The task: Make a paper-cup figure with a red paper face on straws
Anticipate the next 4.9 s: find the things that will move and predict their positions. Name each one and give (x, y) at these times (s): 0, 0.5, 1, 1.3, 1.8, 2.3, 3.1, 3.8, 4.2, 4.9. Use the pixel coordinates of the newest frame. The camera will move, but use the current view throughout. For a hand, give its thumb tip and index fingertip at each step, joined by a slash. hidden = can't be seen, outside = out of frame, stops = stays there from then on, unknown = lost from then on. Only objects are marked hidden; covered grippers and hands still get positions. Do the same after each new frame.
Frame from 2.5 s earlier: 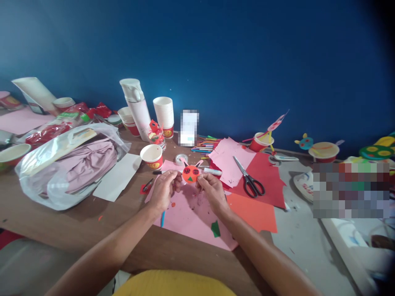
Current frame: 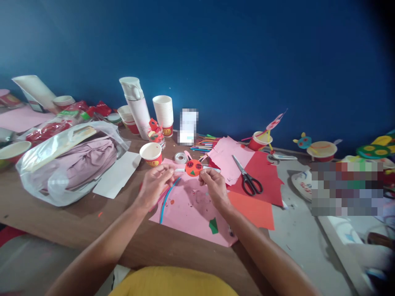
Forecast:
red paper face with ears: (194, 169) (197, 166) (208, 157) (205, 158) (209, 156) (213, 154) (207, 158) (208, 156) (201, 162) (201, 162)
bunch of orange, pink and blue straws: (168, 194) (168, 194) (164, 197) (162, 199) (170, 186) (176, 192) (181, 193) (179, 191) (187, 195) (188, 194)
left hand: (173, 170)/(174, 172) (147, 181)/(149, 180) unknown
right hand: (203, 172)/(201, 178) (206, 170)/(204, 176) (216, 163)/(215, 169) (215, 165)/(213, 170) (219, 164)/(217, 170) (220, 163)/(219, 168) (214, 165)/(214, 169) (217, 164)/(215, 169) (211, 169)/(208, 173) (212, 166)/(210, 168)

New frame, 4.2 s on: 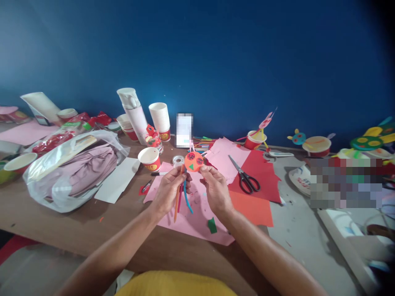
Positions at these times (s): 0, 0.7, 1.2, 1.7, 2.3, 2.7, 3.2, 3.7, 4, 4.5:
red paper face with ears: (194, 162) (194, 162) (192, 164) (191, 165) (190, 166) (189, 166) (189, 167) (188, 168) stops
left hand: (188, 175)/(190, 171) (190, 178)/(193, 175) (192, 180)/(193, 177) (191, 179)/(193, 178) (192, 179)/(193, 180) (191, 176)/(193, 179) stops

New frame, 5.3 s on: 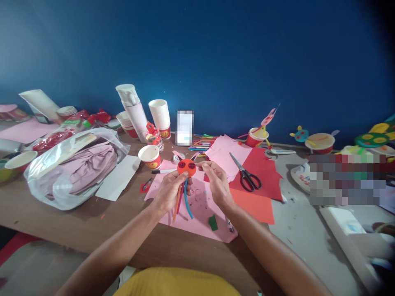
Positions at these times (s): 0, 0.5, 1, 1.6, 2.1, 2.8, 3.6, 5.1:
right hand: (204, 164)/(198, 166) (201, 165)/(192, 172) (197, 168)/(194, 174) (195, 172)/(195, 175) (195, 173)/(195, 172) (195, 173)/(195, 175) (193, 174)/(193, 178) (193, 173)/(193, 180)

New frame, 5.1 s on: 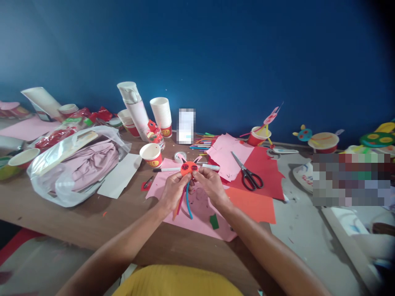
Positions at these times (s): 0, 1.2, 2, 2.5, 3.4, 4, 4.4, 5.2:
bunch of orange, pink and blue straws: (183, 195) (185, 197) (186, 198) (187, 198) (189, 198) stops
left hand: (193, 174)/(196, 177) (194, 176)/(197, 174) (195, 178)/(197, 176) (196, 180)/(198, 171) (189, 176)/(191, 176) (186, 174)/(187, 173) (186, 174)/(186, 174) (192, 176)/(189, 174)

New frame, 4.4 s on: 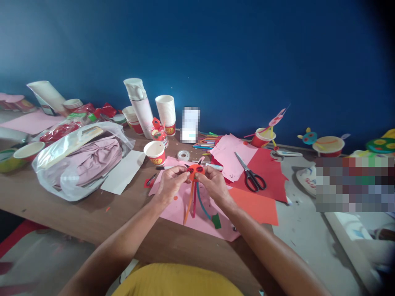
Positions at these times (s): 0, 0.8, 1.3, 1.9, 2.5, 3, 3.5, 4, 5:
red paper face with ears: (195, 171) (195, 171) (196, 169) (195, 170) (188, 165) (189, 167) (191, 167) (185, 166) (183, 166)
bunch of orange, pink and blue straws: (194, 197) (194, 198) (195, 198) (194, 196) (189, 191) (190, 194) (191, 193) (188, 194) (187, 195)
black and clear pen: hidden hidden hidden hidden (226, 192) (226, 192) (226, 192) (226, 192) (227, 215)
left hand: (190, 173)/(190, 173) (197, 175)/(194, 173) (199, 178)/(198, 174) (200, 179)/(200, 177) (190, 171)/(192, 172) (192, 173)/(192, 174) (183, 172)/(189, 174) stops
right hand: (198, 173)/(197, 175) (197, 173)/(197, 175) (199, 172)/(197, 171) (198, 173)/(194, 167) (200, 168)/(197, 167) (192, 176)/(191, 179) (194, 176)/(193, 180) (198, 172)/(196, 175) (225, 194)/(228, 196)

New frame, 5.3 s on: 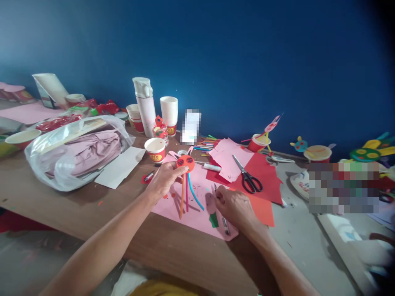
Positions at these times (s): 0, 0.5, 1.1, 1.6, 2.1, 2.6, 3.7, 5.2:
red paper face with ears: (186, 164) (183, 162) (179, 162) (179, 162) (180, 169) (173, 166) (181, 172) (181, 172)
bunch of orange, pink and blue straws: (187, 192) (187, 191) (181, 194) (185, 195) (192, 207) (188, 200) stops
black-handled scissors: (246, 175) (246, 175) (245, 174) (250, 171) (210, 177) (194, 188) (194, 185) (194, 183)
black and clear pen: (221, 210) (208, 216) (208, 216) (208, 216) (208, 216) hidden hidden hidden
left hand: (188, 167)/(187, 171) (187, 165)/(187, 168) (182, 166)/(183, 167) (184, 167)/(184, 168) (186, 172)/(182, 174) (179, 169)/(179, 172) (187, 174)/(188, 177) (187, 175)/(188, 178)
right hand: (218, 197)/(219, 199) (236, 182)/(233, 184) (249, 179)/(252, 174) (249, 178)/(252, 179) (214, 190)/(206, 182) (195, 200)/(185, 186) (195, 200)/(187, 186) (195, 200)/(186, 190)

